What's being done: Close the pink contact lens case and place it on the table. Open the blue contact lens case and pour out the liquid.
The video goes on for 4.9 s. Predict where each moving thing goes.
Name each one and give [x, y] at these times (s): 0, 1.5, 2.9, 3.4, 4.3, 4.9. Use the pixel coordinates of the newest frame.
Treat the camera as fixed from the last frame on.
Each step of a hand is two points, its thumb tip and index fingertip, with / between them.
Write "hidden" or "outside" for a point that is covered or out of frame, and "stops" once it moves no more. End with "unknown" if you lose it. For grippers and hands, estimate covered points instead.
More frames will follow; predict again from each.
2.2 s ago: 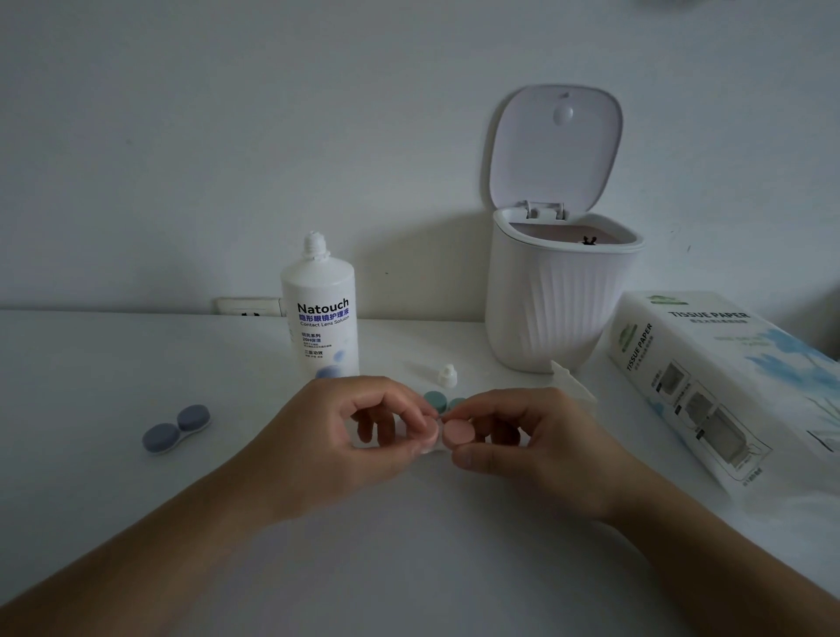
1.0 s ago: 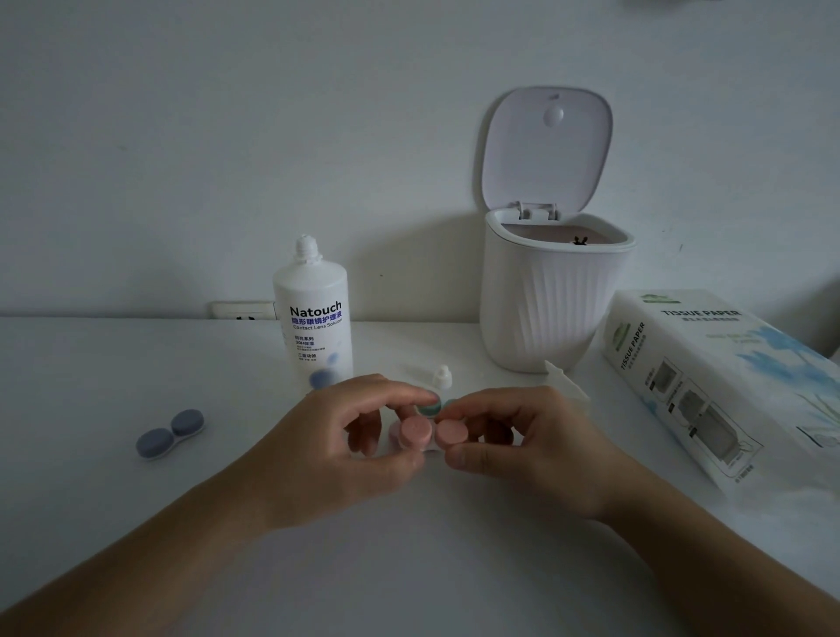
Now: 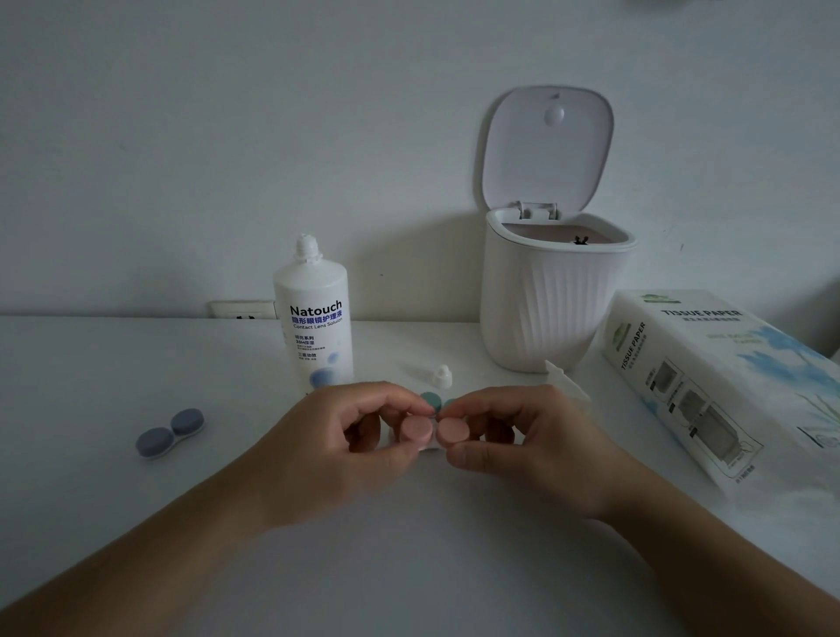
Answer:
salmon-pink contact lens case: [434, 432] [433, 436] [404, 455] [402, 458] hidden hidden
blue contact lens case (white base): [172, 436] [172, 436] [172, 436] [172, 436] [439, 432] [445, 450]
blue lens case cap: [188, 420] [188, 420] [188, 420] [188, 420] [455, 432] [461, 446]
blue lens case cap: [155, 441] [155, 441] [155, 441] [244, 436] [424, 426] [429, 446]
left hand: [418, 450]/[433, 416] [426, 462]/[418, 422] [396, 475]/[377, 438] [197, 415]/[172, 394] [441, 445]/[435, 417] [440, 463]/[432, 446]
right hand: [447, 456]/[437, 420] [449, 464]/[434, 425] [451, 449]/[455, 451] [454, 442]/[464, 460] [464, 443]/[458, 420] [451, 474]/[453, 444]

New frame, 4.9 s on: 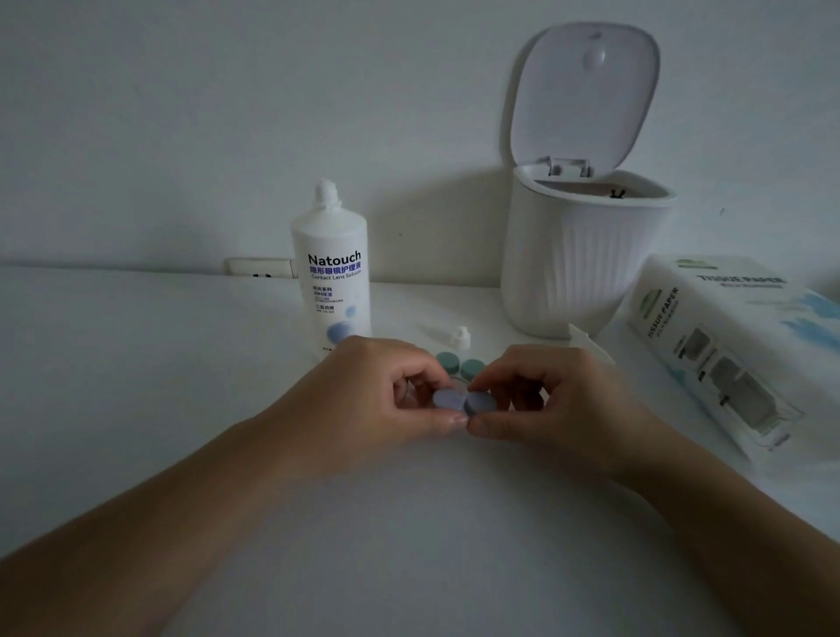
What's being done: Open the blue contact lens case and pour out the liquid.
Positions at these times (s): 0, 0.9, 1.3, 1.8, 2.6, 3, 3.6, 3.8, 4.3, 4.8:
blue lens case cap: [480, 402] [482, 416] [482, 413] [484, 406] [489, 379] [517, 356] [497, 399] [497, 401] hidden hidden
blue lens case cap: [449, 398] [449, 412] [446, 408] [447, 404] [444, 395] [439, 386] [436, 385] [436, 385] [443, 396] [447, 397]
left hand: [458, 419]/[451, 402] [467, 439]/[463, 404] [466, 433]/[456, 411] [467, 428]/[457, 404] [465, 415]/[449, 389] [460, 410]/[443, 392] [459, 408]/[442, 391] [459, 409]/[442, 391] [459, 423]/[456, 391] [459, 416]/[462, 392]
right hand: [470, 429]/[473, 399] [479, 431]/[466, 400] [479, 425]/[458, 378] [469, 424]/[459, 380] [479, 390]/[467, 364] [495, 367]/[510, 359] [492, 410]/[473, 371] [493, 422]/[476, 371] [475, 432]/[469, 406] [480, 423]/[469, 403]

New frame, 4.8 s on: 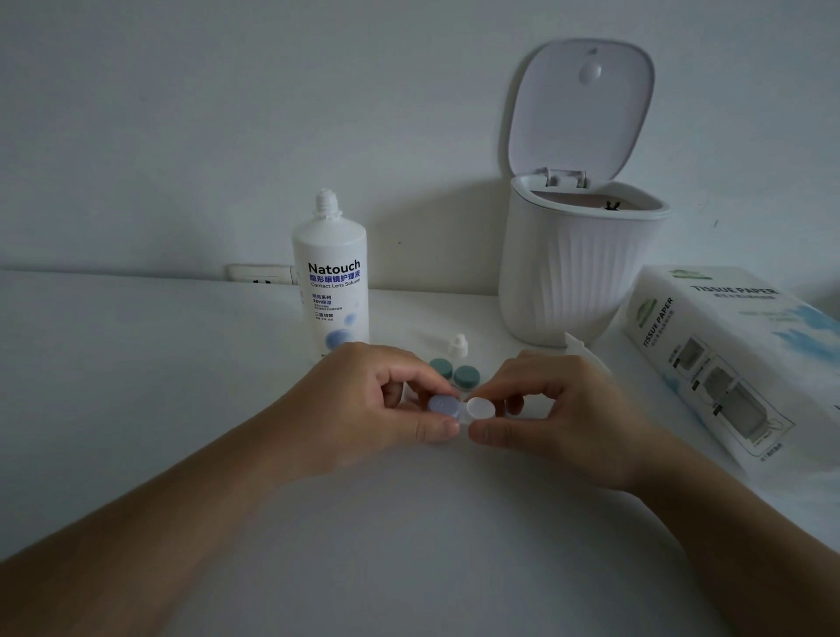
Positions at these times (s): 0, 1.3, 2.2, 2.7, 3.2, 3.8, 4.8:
blue lens case cap: [444, 406] [448, 399] [446, 405] [447, 404] [447, 402] [446, 402] [417, 347]
left hand: [456, 424]/[459, 400] [465, 427]/[455, 396] [461, 428]/[452, 406] [456, 417]/[461, 378] [470, 426]/[464, 372] [449, 414]/[473, 376] [427, 363]/[428, 345]

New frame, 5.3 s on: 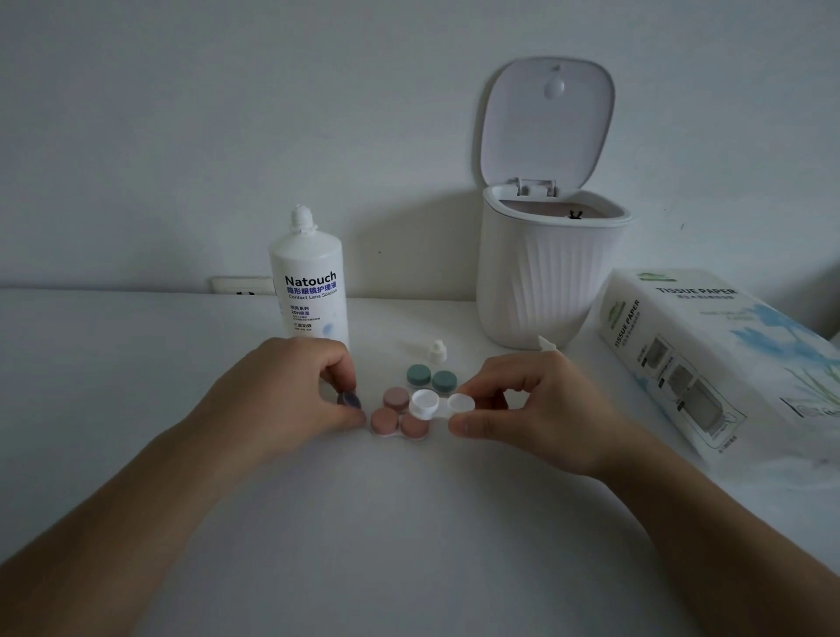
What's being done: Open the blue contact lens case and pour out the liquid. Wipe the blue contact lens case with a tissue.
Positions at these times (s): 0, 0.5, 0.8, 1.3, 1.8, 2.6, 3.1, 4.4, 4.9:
blue contact lens case (white base): [441, 406] [442, 405] [442, 408] [434, 399] [430, 398] [475, 259] [517, 177] hidden hidden
folded white tissue: [547, 344] [547, 344] [547, 344] [547, 372] [544, 371] [554, 367] stops
left hand: [366, 416]/[346, 398] [418, 434]/[418, 372] [428, 429]/[429, 404] [422, 415]/[420, 404] [420, 413]/[414, 400] [465, 269]/[462, 258] [511, 186]/[510, 168] [512, 142]/[522, 172] [517, 142]/[524, 174]
right hand: [452, 420]/[457, 411] [451, 421]/[456, 411] [452, 426]/[446, 406] [545, 317]/[540, 322] [555, 374]/[556, 381] [560, 369]/[583, 392] [559, 369]/[575, 378] stops

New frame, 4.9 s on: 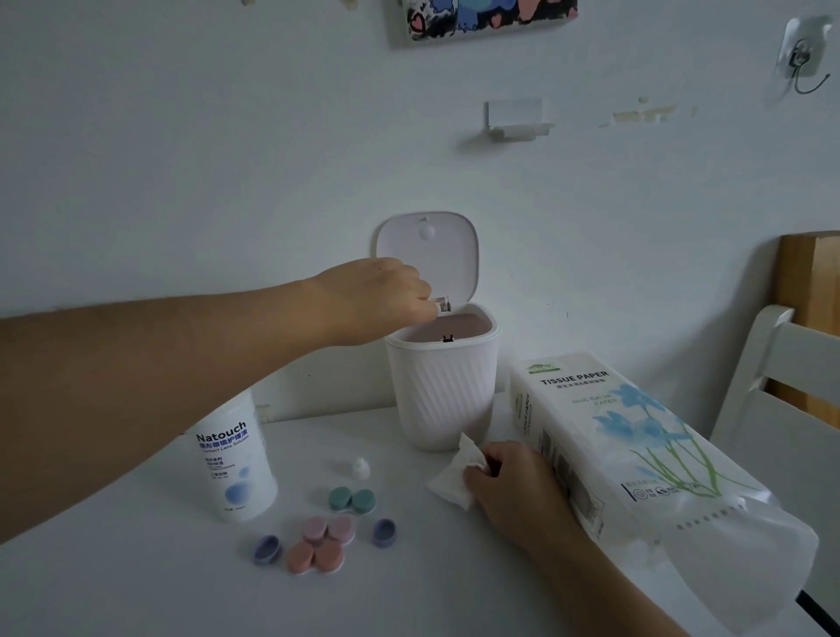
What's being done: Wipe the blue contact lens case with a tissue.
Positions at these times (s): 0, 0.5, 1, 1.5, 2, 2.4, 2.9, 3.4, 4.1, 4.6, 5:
blue contact lens case (white base): hidden [398, 308] [335, 505] [328, 512] [332, 509] [332, 518] [337, 528] [334, 546] [335, 545] [317, 509] [316, 521]
folded white tissue: [458, 473] [461, 462] [430, 465] [364, 476] [355, 516] [354, 542] [362, 537] [364, 545] [359, 546] [362, 534] [361, 499]
left hand: [390, 289]/[403, 309] [394, 317]/[384, 311] [321, 530]/[321, 505] [319, 529]/[324, 505] [318, 523]/[327, 493] [326, 521]/[336, 499] [339, 555]/[327, 526] [344, 581]/[322, 550] [346, 571]/[316, 551] [314, 518]/[315, 492] [311, 532]/[330, 476]
right hand: [474, 468]/[488, 478] [474, 460]/[497, 476] [437, 462]/[443, 481] [369, 476]/[375, 504] [355, 503]/[359, 509] [341, 530]/[339, 530] [349, 517]/[355, 539] [346, 529]/[359, 551] [344, 530]/[355, 555] [347, 519]/[358, 529] [363, 485]/[363, 505]

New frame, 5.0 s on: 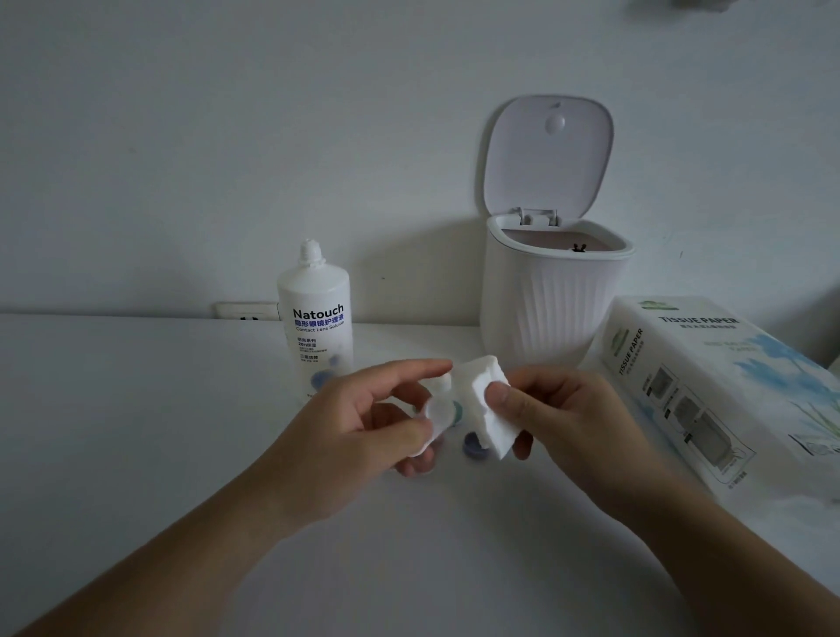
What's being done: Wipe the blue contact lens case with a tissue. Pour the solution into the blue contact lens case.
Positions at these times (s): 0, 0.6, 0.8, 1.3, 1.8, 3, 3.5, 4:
blue contact lens case (white base): [434, 418] [447, 417] [449, 422] [454, 425] [457, 441] [453, 437] [449, 416] [450, 416]
folded white tissue: [484, 403] [483, 429] [476, 446] [486, 431] [490, 445] [487, 434] [566, 389] [602, 406]
left hand: [428, 428]/[452, 374] [441, 446]/[455, 398] [428, 431]/[456, 396] [451, 440]/[452, 413] [450, 462]/[443, 436] [452, 451]/[441, 429] [448, 430]/[431, 412] [450, 425]/[433, 410]
right hand: [495, 388]/[481, 411] [467, 413]/[469, 436] [457, 434]/[462, 460] [467, 410]/[474, 453] [470, 423]/[488, 464] [473, 422]/[477, 448] [565, 374]/[555, 391] [535, 399]/[517, 352]

